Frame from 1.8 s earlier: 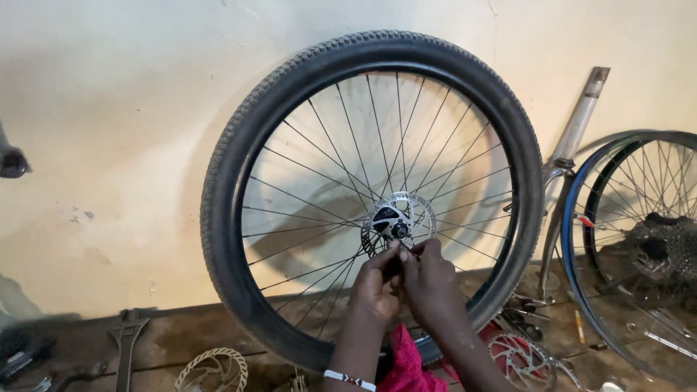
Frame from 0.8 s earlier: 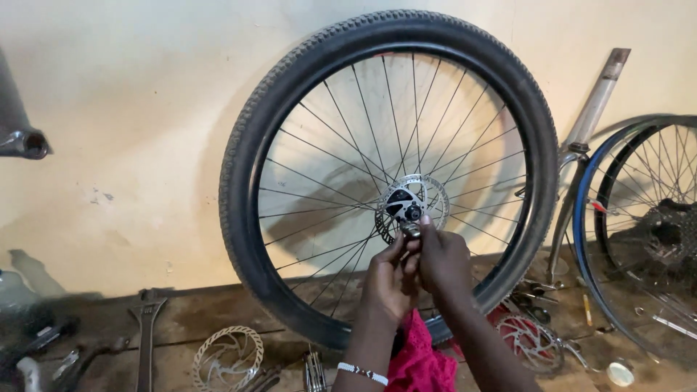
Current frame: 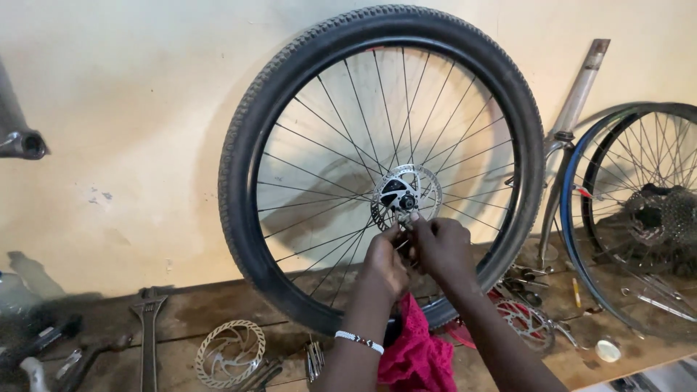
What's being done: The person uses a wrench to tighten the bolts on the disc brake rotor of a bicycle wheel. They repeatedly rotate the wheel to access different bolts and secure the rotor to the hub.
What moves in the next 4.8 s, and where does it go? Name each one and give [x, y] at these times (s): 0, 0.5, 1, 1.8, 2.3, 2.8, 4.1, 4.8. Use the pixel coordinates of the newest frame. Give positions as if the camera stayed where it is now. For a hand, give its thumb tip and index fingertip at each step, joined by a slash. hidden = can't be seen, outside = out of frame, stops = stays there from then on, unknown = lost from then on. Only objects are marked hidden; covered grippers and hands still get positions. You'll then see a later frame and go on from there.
left hand: [399, 221]/[406, 235] [411, 208]/[411, 217] [399, 216]/[416, 221] [392, 217]/[409, 231] [413, 202]/[421, 215] [392, 215]/[406, 239] [398, 210]/[409, 231] [407, 208]/[420, 230]
right hand: [407, 217]/[410, 247] [405, 233]/[422, 213] [425, 214]/[415, 228] [428, 208]/[414, 234] [405, 242]/[417, 220] [423, 217]/[409, 233] [408, 216]/[421, 234] [416, 215]/[409, 230]

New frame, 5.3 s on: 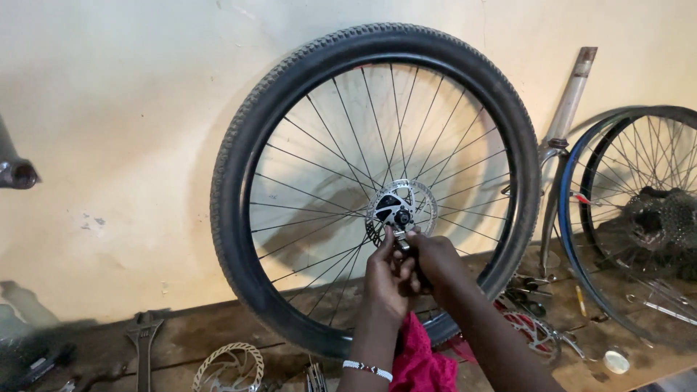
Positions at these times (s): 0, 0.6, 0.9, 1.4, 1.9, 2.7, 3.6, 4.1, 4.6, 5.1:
black folding multi-tool: [404, 245] [409, 235] [414, 238] [402, 238] [405, 246] [441, 267] [501, 335] [503, 331] [511, 332] [491, 335]
pink cloth rag: [419, 363] [419, 363] [419, 363] [419, 363] [419, 363] [419, 363] [419, 363] [419, 363] [419, 363] [462, 371]
left hand: [402, 223]/[411, 244] [399, 216]/[403, 237] [395, 224]/[400, 247] [395, 233]/[401, 231] [396, 235]/[407, 233] [433, 261]/[432, 268] [468, 349]/[462, 337] [501, 365]/[502, 359] [489, 365]/[492, 353] [459, 332]/[446, 327]
right hand: [407, 235]/[399, 259] [400, 234]/[409, 234] [416, 236]/[410, 240] [392, 241]/[413, 245] [404, 233]/[408, 257] [423, 264]/[427, 283] [503, 335]/[490, 326] [506, 336]/[494, 330] [512, 332]/[503, 327] [473, 332]/[468, 330]

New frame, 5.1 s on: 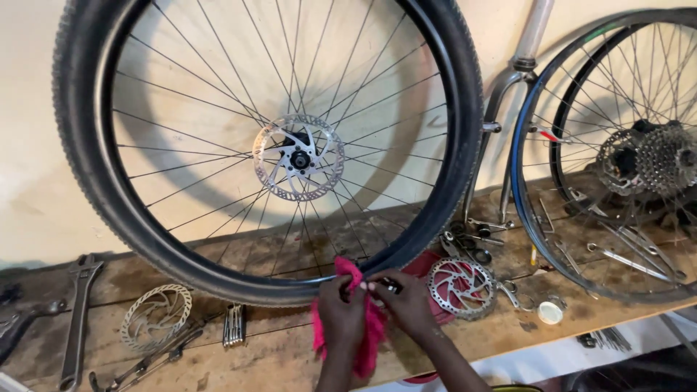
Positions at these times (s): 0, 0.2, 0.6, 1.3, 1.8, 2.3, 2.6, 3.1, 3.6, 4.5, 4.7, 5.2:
black folding multi-tool: [390, 287] [373, 285] [371, 277] [334, 209] [333, 193] [319, 188] [317, 188] [322, 185] [316, 177] [308, 180] [307, 178] [309, 174]
pink cloth rag: [357, 321] [361, 326] [350, 316] [255, 313] stops
small rotor bolt: hidden hidden hidden [307, 201] [295, 168] [298, 162] [299, 162] [299, 161] [307, 158] hidden hidden hidden
left hand: [361, 283]/[352, 277] [349, 274]/[348, 276] [343, 271]/[341, 272] [305, 198]/[309, 197] [295, 173]/[302, 172] [297, 164]/[308, 166] [300, 163]/[309, 168] [300, 165]/[308, 167] [306, 158]/[319, 160] [307, 155]/[320, 156] [305, 155]/[319, 157] [278, 166]/[291, 169]
right hand: [370, 284]/[368, 282] [356, 281]/[351, 279] [352, 270]/[351, 273] [308, 208]/[308, 194] [315, 200]/[325, 173] [303, 195]/[313, 169] [306, 196]/[310, 163] [306, 188]/[317, 165] [304, 184]/[313, 169] [300, 184]/[306, 169] [302, 183]/[305, 169] [302, 170]/[318, 170]

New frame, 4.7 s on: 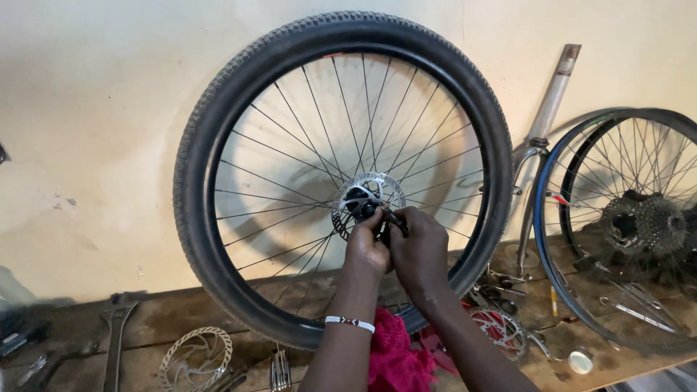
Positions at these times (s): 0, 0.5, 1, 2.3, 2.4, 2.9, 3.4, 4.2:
left hand: [380, 203]/[388, 205] [378, 210]/[387, 213] [382, 198]/[390, 205] [380, 212]/[393, 224] [382, 205]/[392, 218] [375, 203]/[384, 218] [381, 204]/[398, 227] [374, 209]/[392, 227]
right hand: [392, 225]/[394, 214] [388, 214]/[398, 215] [381, 215]/[397, 213] [397, 209]/[391, 232] [391, 213]/[387, 237] [385, 224]/[398, 219] [401, 214]/[395, 241] [396, 203]/[388, 230]

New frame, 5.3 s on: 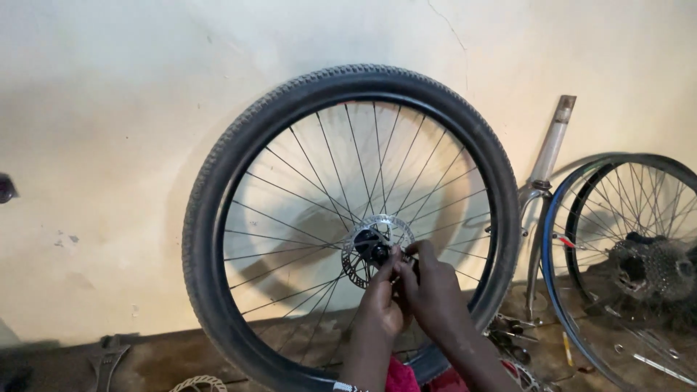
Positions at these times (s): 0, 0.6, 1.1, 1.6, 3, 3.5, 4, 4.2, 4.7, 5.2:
left hand: [394, 247]/[409, 257] [395, 252]/[417, 266] [402, 244]/[405, 258] [394, 253]/[402, 272] [395, 260]/[399, 258] [388, 254]/[396, 278] [381, 245]/[395, 262] [382, 249]/[400, 268] [398, 245]/[406, 258] [385, 249]/[407, 252]
right hand: [398, 263]/[403, 254] [412, 245]/[411, 266] [405, 268]/[415, 255] [415, 254]/[398, 273] [398, 261]/[415, 274] [396, 257]/[405, 291] [395, 251]/[409, 280] [407, 252]/[394, 269] [396, 275]/[412, 258] [408, 253]/[394, 283]

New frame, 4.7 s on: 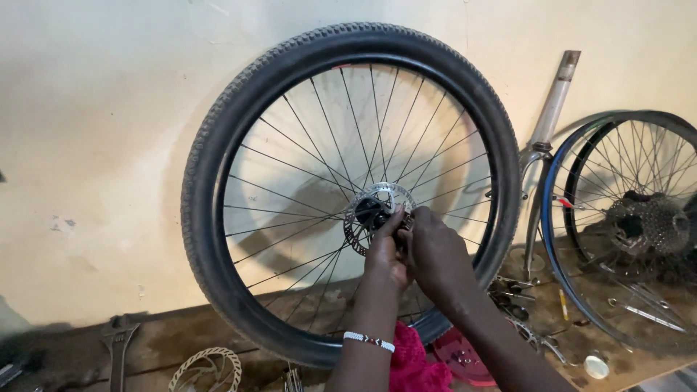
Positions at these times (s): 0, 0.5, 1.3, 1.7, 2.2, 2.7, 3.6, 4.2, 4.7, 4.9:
black folding multi-tool: [405, 225] [405, 228] [395, 231] [400, 226] [402, 234] [449, 285] [497, 369] [525, 348] [496, 325] [460, 321]
left hand: [400, 210]/[408, 223] [387, 214]/[409, 216] [380, 218]/[394, 230] [386, 219]/[401, 241] [386, 215]/[398, 241] [435, 273]/[444, 275] [468, 367]/[471, 361] [483, 340]/[481, 340] [449, 308]/[448, 312] [422, 296]/[428, 301]
right hand: [400, 238]/[415, 221] [411, 216]/[398, 246] [385, 224]/[398, 240] [403, 219]/[399, 243] [399, 223]/[396, 243] [436, 275]/[441, 284] [480, 369]/[484, 367] [503, 340]/[496, 331] [472, 318]/[465, 300] [448, 330]/[450, 305]

